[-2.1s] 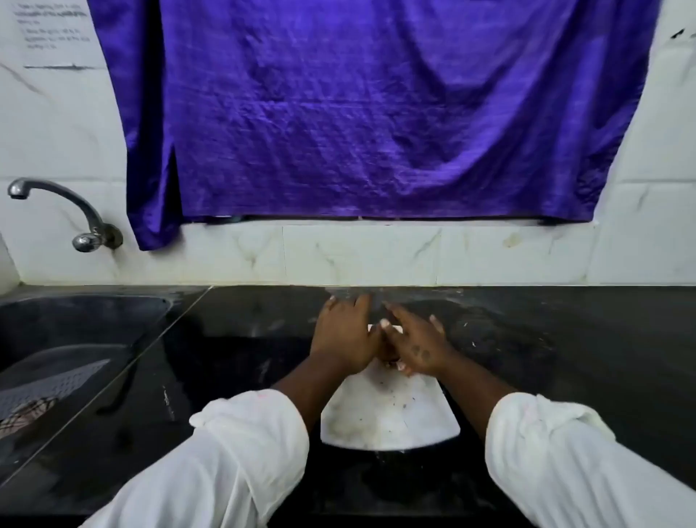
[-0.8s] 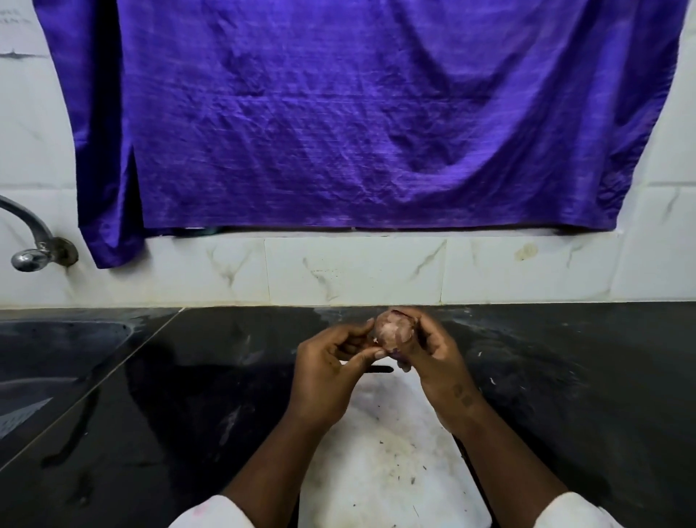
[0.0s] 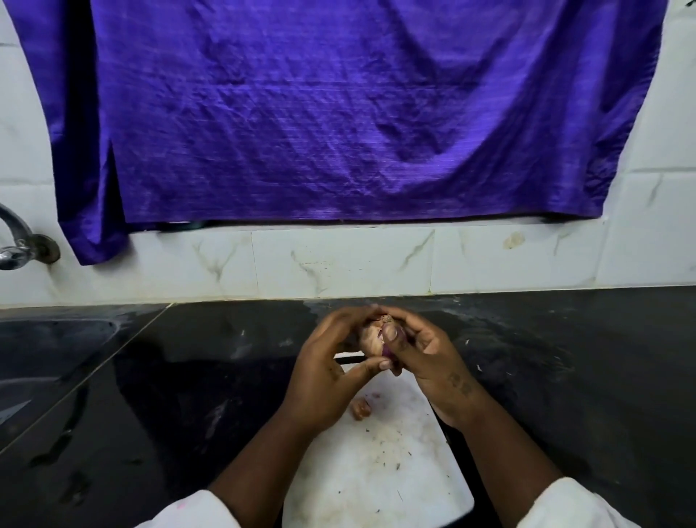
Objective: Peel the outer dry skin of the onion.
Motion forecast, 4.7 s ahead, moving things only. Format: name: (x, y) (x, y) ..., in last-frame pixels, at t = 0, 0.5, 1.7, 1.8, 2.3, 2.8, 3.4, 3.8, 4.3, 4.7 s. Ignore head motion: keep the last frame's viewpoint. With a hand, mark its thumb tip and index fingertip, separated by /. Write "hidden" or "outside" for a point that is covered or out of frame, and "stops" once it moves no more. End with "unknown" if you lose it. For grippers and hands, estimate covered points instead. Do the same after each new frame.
red onion: (382, 339) (393, 332) (420, 310) (419, 310) (394, 330) (386, 336) (407, 307) (416, 314) (391, 328) (392, 329)
left hand: (390, 359)/(373, 308) (391, 350)/(374, 328) (374, 369)/(378, 370) (383, 383)/(384, 383) (360, 325)/(355, 307) (363, 333)/(369, 318) (344, 347)/(354, 340) (380, 345)/(376, 324) (384, 346)/(382, 311) (379, 341)/(380, 331)
right hand: (388, 328)/(377, 309) (381, 332)/(379, 303) (437, 296)/(407, 298) (432, 299)/(402, 299) (377, 351)/(385, 304) (371, 365)/(376, 309) (415, 313)/(396, 294) (404, 313)/(395, 302) (404, 305)/(369, 308) (399, 303)/(373, 319)

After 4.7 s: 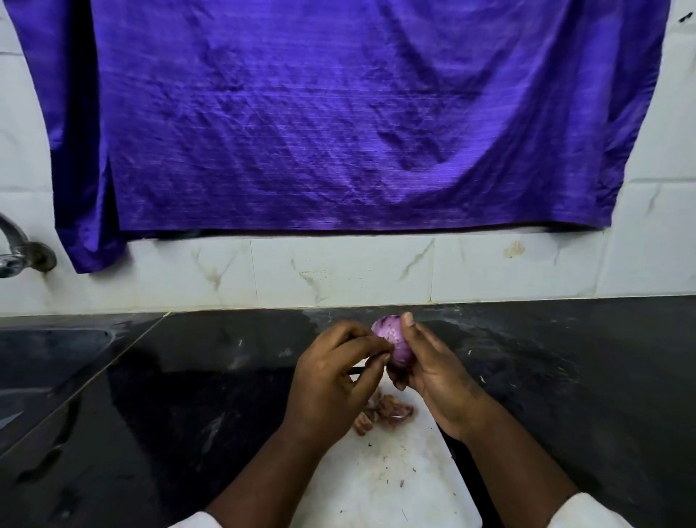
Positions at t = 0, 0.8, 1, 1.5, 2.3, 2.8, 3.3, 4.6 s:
red onion: (395, 340) (399, 338) (399, 343) (397, 349) (405, 349) (407, 353) (405, 353) (394, 355)
left hand: (381, 352)/(383, 342) (394, 358)/(380, 319) (389, 356)/(381, 332) (372, 352)/(374, 345) (378, 354)/(381, 330) (388, 360)/(385, 344) stops
right hand: (403, 313)/(375, 329) (399, 315)/(385, 321) (396, 326)/(385, 329) (386, 337)/(391, 327) (413, 307)/(377, 345) (411, 309)/(380, 345) (403, 317)/(381, 343) (376, 383)/(372, 337)

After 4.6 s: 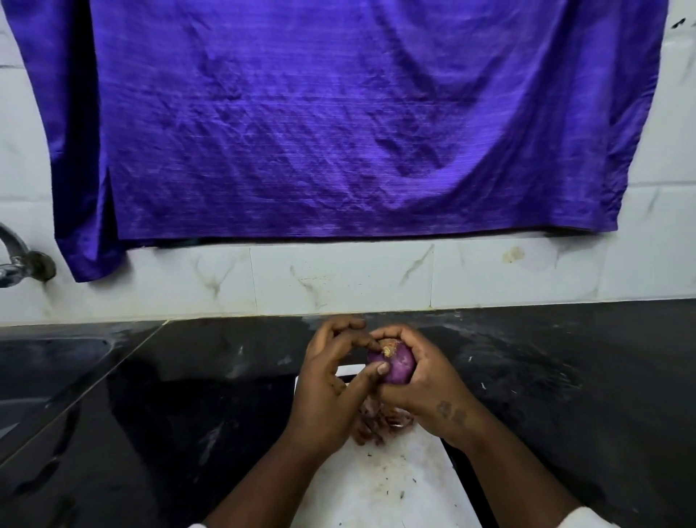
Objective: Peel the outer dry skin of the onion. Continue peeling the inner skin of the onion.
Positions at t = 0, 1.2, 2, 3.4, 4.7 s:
red onion: (393, 363) (395, 367) (405, 353) (396, 366) (406, 368)
left hand: (383, 362)/(380, 348) (384, 365)/(380, 361) (385, 365)/(382, 365) (396, 388)/(380, 371) (403, 389)/(402, 357)
right hand: (375, 391)/(370, 344) (385, 399)/(370, 346) (375, 377)/(392, 332) (398, 327)/(381, 350) (408, 326)/(387, 354)

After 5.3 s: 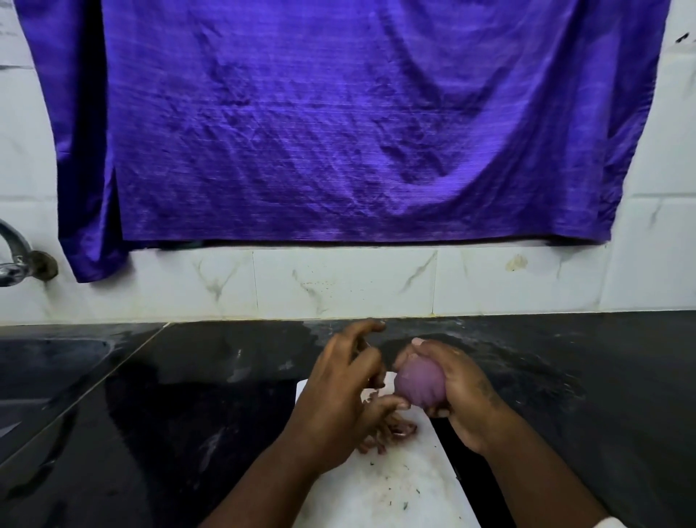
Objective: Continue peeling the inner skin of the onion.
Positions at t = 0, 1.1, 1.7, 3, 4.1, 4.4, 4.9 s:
red onion: (420, 382) (423, 360) (403, 366) (401, 367) (416, 358) (415, 357) (401, 368)
left hand: (411, 395)/(384, 382) (403, 387)/(387, 376) (406, 387)/(390, 361) (414, 388)/(388, 367) (390, 372)/(398, 370) (393, 385)/(395, 394) (380, 368)/(383, 360)
right hand: (409, 339)/(397, 362) (420, 321)/(409, 343) (408, 325)/(385, 344) (402, 334)/(382, 346) (419, 323)/(405, 345) (423, 321)/(402, 329) (394, 341)/(380, 341)

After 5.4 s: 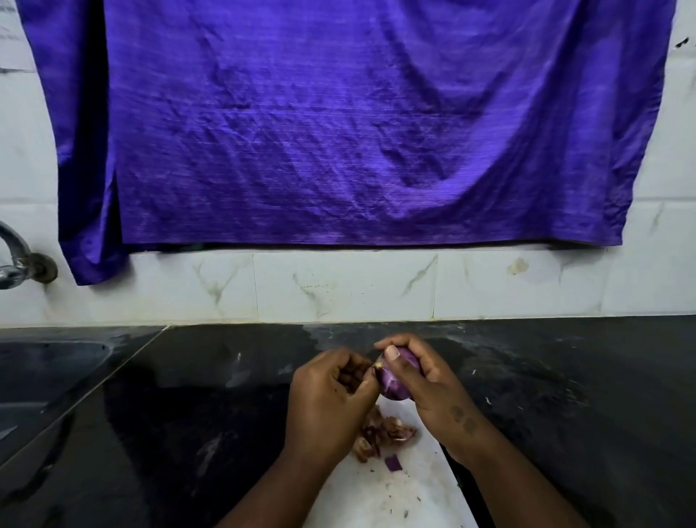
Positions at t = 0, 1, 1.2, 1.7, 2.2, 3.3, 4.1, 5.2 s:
red onion: (398, 373) (400, 369) (428, 347) (412, 359) (402, 365) (389, 367) (397, 361) (397, 362)
left hand: (372, 374)/(376, 371) (373, 356)/(371, 382) (363, 365)/(360, 387) (393, 376)/(388, 370) (379, 364)/(382, 380) (360, 353)/(382, 386) (375, 358)/(382, 391) (381, 355)/(389, 387)
right hand: (390, 353)/(377, 348) (400, 339)/(387, 338) (439, 321)/(420, 323) (428, 324)/(396, 334) (403, 345)/(389, 338) (395, 344)/(377, 338) (404, 332)/(385, 331) (402, 342)/(386, 338)

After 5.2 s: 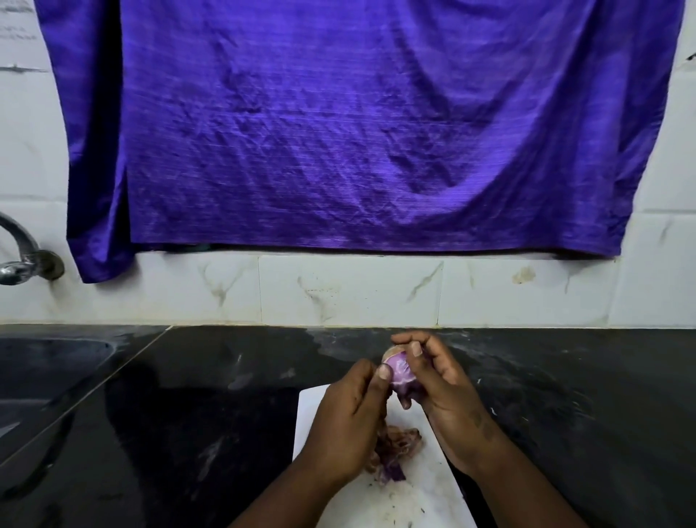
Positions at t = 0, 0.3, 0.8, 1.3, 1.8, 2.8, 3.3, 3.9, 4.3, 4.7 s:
red onion: (403, 370) (400, 373) (400, 370) (406, 369) (421, 376) (424, 384) (415, 383) (422, 375) (411, 378) (408, 374)
left hand: (387, 362)/(394, 395) (379, 368)/(388, 397) (371, 370)/(383, 395) (381, 377)/(392, 397) (406, 387)/(416, 360) (408, 399)/(417, 364) (408, 401)/(397, 391) (393, 418)/(407, 404) (404, 388)/(394, 371) (402, 388)/(392, 374)
right hand: (409, 349)/(392, 345) (400, 347)/(388, 346) (406, 346)/(390, 343) (412, 341)/(395, 342) (431, 333)/(405, 358) (420, 341)/(393, 381) (404, 344)/(395, 374) (428, 336)/(404, 377) (409, 344)/(384, 371) (409, 341)/(384, 367)

